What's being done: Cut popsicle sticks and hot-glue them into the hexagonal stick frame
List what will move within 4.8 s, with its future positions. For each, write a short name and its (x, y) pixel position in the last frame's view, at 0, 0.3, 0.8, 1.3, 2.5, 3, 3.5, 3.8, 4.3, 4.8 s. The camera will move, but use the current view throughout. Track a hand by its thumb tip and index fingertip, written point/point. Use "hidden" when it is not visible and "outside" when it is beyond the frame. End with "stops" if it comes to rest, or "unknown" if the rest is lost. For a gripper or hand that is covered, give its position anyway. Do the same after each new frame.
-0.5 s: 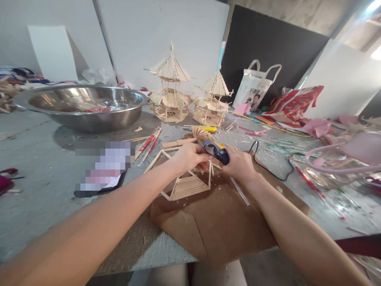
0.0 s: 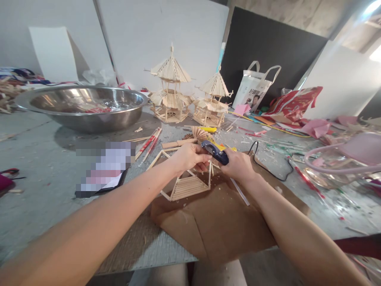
blue pipe cutter: (215, 152) (219, 152) (234, 145) (257, 148) (256, 164) stops
short wooden stick piece: hidden (207, 155) (210, 149) (202, 164) (194, 168) (186, 171) stops
left hand: (212, 158)/(209, 162) (213, 159)/(209, 161) (212, 153)/(211, 156) (198, 169)/(198, 167) (193, 176)/(191, 177) (189, 178)/(188, 177) (191, 178)/(187, 179) (191, 178)/(186, 181) (190, 178)/(187, 178) (191, 169)/(186, 173)
right hand: (218, 161)/(223, 157) (221, 161)/(222, 151) (232, 152)/(237, 141) (244, 151)/(258, 148) (197, 173)/(196, 175) (204, 171)/(203, 166) (205, 171)/(203, 166) (207, 167)/(205, 165) (233, 155)/(229, 148) (228, 156)/(223, 146)

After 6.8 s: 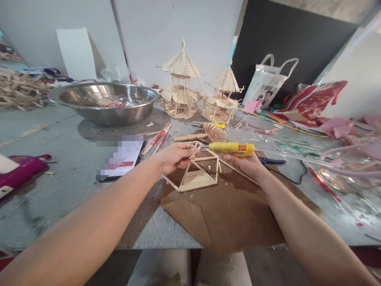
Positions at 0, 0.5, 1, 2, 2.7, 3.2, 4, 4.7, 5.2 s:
yellow hot glue gun: (233, 149) (233, 148) (234, 150) (226, 157) (218, 159) stops
left hand: (200, 152)/(198, 156) (201, 151)/(197, 156) (197, 145)/(196, 150) (197, 144)/(198, 147) (196, 153)/(195, 158) (197, 156)/(195, 159) (197, 156)/(194, 161) stops
right hand: (224, 157)/(223, 153) (224, 157)/(224, 153) (224, 159)/(222, 153) (216, 168)/(221, 166) (216, 165)/(216, 166) (214, 167)/(214, 166) (214, 166)/(216, 165) (214, 166)/(217, 166) (216, 165)/(219, 166)

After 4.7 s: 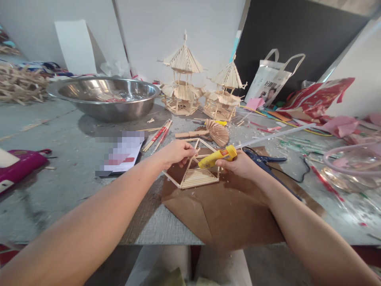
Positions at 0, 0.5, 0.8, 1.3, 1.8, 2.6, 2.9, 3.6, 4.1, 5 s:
yellow hot glue gun: (219, 156) (221, 156) (223, 155) (226, 153) (227, 153) (234, 146) stops
short wooden stick piece: (196, 152) (195, 153) (197, 158) (198, 161) (198, 162) (197, 167) (197, 166) (194, 167) stops
left hand: (200, 154)/(194, 158) (198, 154)/(194, 159) (199, 157)/(194, 162) (199, 160)/(194, 164) (200, 162)/(195, 164) (200, 166)/(196, 168) stops
right hand: (216, 164)/(218, 163) (217, 162)/(221, 163) (219, 162)/(223, 163) (222, 160)/(225, 162) (223, 160)/(226, 160) (229, 150)/(233, 155) (228, 150)/(232, 156) (228, 150)/(230, 155) stops

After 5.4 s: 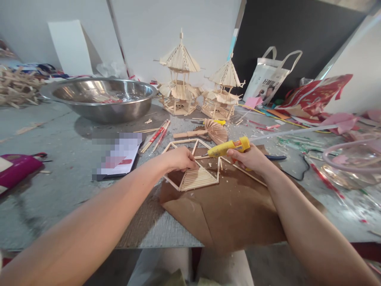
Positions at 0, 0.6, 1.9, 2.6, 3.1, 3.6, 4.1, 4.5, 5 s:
yellow hot glue gun: (230, 148) (225, 153) (217, 158) (224, 155) (238, 139) (238, 138) (239, 130) (223, 139) (227, 139)
left hand: (198, 169)/(194, 171) (196, 168)/(190, 172) (191, 170)/(192, 170) (189, 170)/(191, 170) (194, 163)/(190, 167) (189, 146)/(185, 151) (186, 148)/(183, 151) stops
right hand: (226, 151)/(230, 156) (221, 158)/(224, 160) (214, 166)/(214, 164) (220, 162)/(222, 161) (234, 141)/(236, 149) (234, 143)/(235, 144) (240, 142)/(239, 130) (239, 149)/(225, 141) (242, 147)/(232, 138)

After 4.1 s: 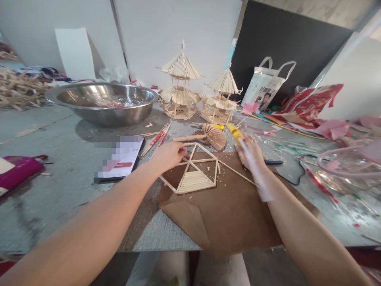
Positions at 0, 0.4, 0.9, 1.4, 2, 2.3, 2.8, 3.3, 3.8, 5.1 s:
yellow hot glue gun: (237, 135) (222, 144) (225, 144) stops
short wooden stick piece: (219, 168) (219, 168) (219, 168) (219, 168) (219, 168) (218, 167) (228, 158) (212, 161) (191, 162) (191, 163)
left hand: (185, 152)/(183, 155) (185, 152)/(183, 155) (184, 153)/(183, 156) (184, 152)/(182, 155) (186, 147)/(185, 152) (183, 147)/(181, 152) (192, 149)/(191, 152) (209, 169)/(208, 171) (192, 160)/(189, 163) (194, 161)/(188, 165)
right hand: (238, 147)/(237, 135) (237, 153)/(224, 145) (240, 151)/(230, 143) (236, 169)/(229, 168) (222, 160)/(224, 164) (217, 168)/(222, 170) (227, 165)/(229, 170) (212, 168)/(213, 173) (222, 159)/(225, 164) (249, 148)/(246, 147)

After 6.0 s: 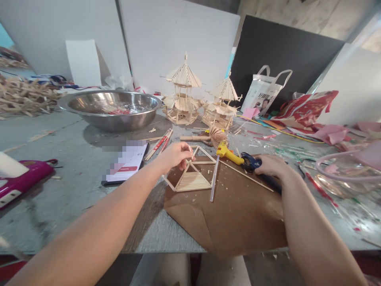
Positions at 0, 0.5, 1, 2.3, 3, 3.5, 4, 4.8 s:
blue pipe cutter: (259, 159) (257, 156) (258, 161) hidden (205, 94) (205, 99) (205, 99) (182, 90)
yellow hot glue gun: (227, 152) (227, 152) (227, 152) (227, 152) (225, 149) (227, 149) (226, 142) (224, 143)
short wooden stick piece: (192, 153) (192, 151) (191, 151) (194, 155) (190, 136) (191, 137) (192, 139) (178, 129)
left hand: (194, 155)/(191, 156) (195, 154)/(192, 156) (195, 154)/(192, 156) (206, 156)/(204, 160) (192, 139)/(192, 141) (191, 140)/(192, 142) (191, 141)/(192, 143) (180, 134)/(180, 135)

